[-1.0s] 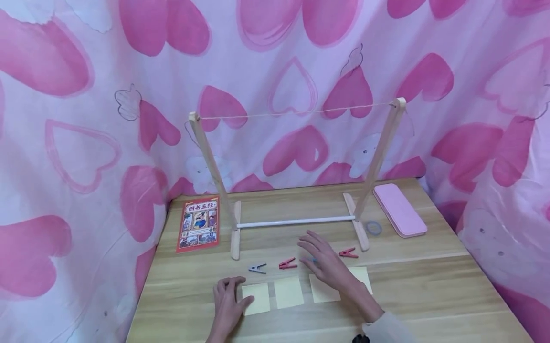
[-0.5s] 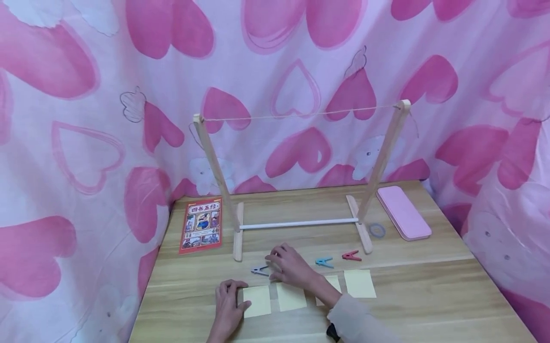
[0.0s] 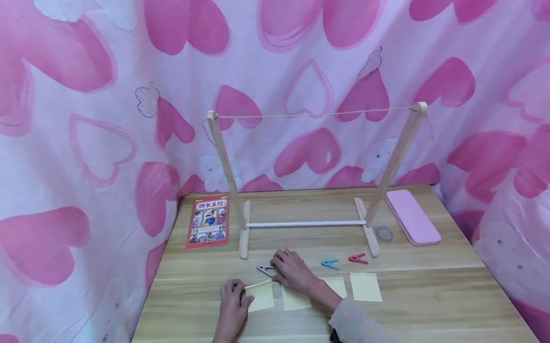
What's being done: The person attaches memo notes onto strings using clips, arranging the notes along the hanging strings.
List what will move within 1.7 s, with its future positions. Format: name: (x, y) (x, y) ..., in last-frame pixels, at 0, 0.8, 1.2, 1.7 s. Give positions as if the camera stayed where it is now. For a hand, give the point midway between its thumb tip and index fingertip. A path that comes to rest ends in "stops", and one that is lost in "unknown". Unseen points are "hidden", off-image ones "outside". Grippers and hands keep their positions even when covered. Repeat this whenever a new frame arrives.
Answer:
yellow memo note: (260, 296) (256, 288) (261, 276) (269, 205)
gray clip: (266, 271) (280, 258) (291, 239) (292, 159)
left hand: (252, 296) (246, 290) (247, 273) (255, 199)
right hand: (272, 274) (281, 257) (295, 237) (300, 155)

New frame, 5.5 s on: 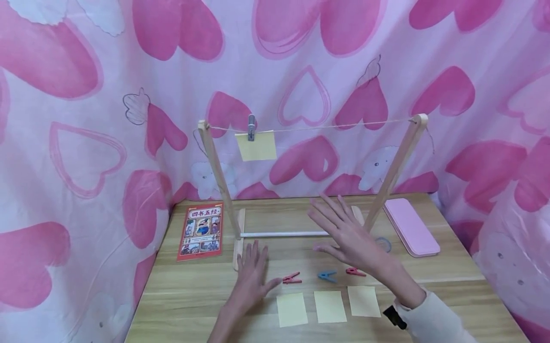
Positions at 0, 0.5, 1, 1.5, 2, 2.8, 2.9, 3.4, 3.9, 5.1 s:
yellow memo note: (292, 310) (292, 310) (292, 310) (285, 300) (286, 293) (298, 257) (298, 252) (298, 209) (304, 165) (299, 149)
red clip: (291, 279) (291, 279) (291, 279) (291, 278) (303, 270) (322, 226) (324, 222) (325, 177) (312, 126) (298, 125)
left hand: (274, 266) (286, 298) (284, 304) (277, 294) (275, 283) (284, 252) (285, 246) (282, 202) (287, 160) (282, 142)
right hand: (312, 231) (305, 251) (299, 276) (297, 279) (302, 271) (325, 225) (327, 221) (332, 173) (316, 114) (299, 115)

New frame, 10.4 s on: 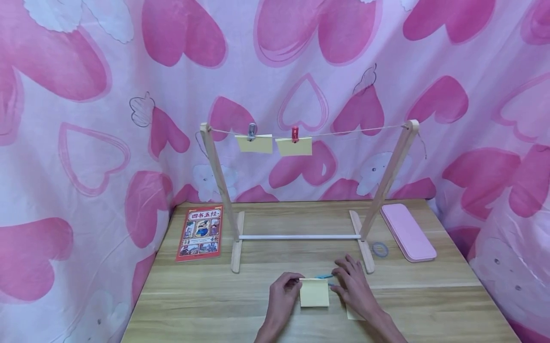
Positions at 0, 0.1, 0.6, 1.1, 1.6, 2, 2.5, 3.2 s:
yellow memo note: (315, 293) (313, 288) (307, 285) (314, 260) (327, 214) (340, 186) (341, 162) (339, 152)
blue clip: (325, 277) (330, 279) (328, 276) (342, 239) (360, 190) (355, 150) (347, 122) (335, 128)
left hand: (304, 283) (303, 283) (298, 273) (301, 252) (308, 206) (320, 175) (322, 154) (319, 144)
right hand: (334, 286) (334, 286) (331, 274) (346, 237) (369, 186) (363, 141) (353, 108) (339, 117)

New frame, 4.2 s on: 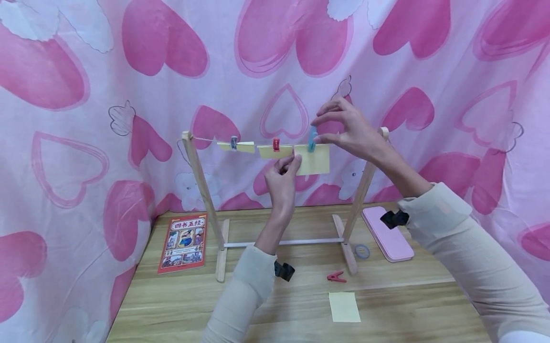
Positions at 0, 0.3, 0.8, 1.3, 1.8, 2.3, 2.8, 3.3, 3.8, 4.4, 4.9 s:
yellow memo note: (345, 307) (345, 307) (345, 307) (345, 307) (345, 307) (345, 307) (345, 307) (341, 307) (322, 296) (318, 289) (316, 271)
red clip: (336, 277) (336, 277) (336, 277) (336, 277) (336, 277) (336, 277) (336, 277) (336, 277) (336, 277) (335, 276) (345, 263)
left hand: (301, 155) (304, 158) (302, 168) (290, 209) (300, 258) (329, 289) (334, 303) (329, 302) (314, 287) (308, 280) (304, 268)
right hand: (316, 131) (321, 128) (313, 199) (336, 228) (341, 249) (339, 259) (335, 266) (334, 276) (343, 282) (344, 283) (349, 260)

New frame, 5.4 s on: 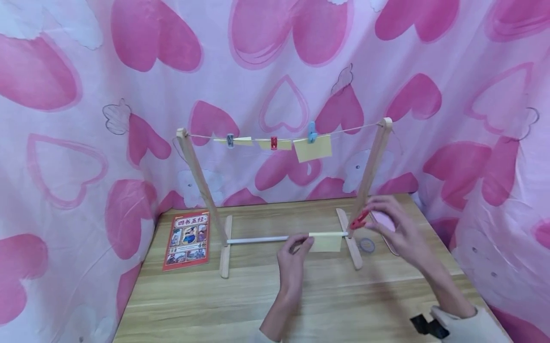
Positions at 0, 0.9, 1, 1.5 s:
yellow memo note: (326, 242) (351, 168) (352, 164) (357, 151)
red clip: (359, 220) (362, 128) (361, 124) (357, 119)
left hand: (313, 237) (338, 163) (339, 158) (343, 147)
right hand: (367, 220) (369, 117) (366, 113) (362, 104)

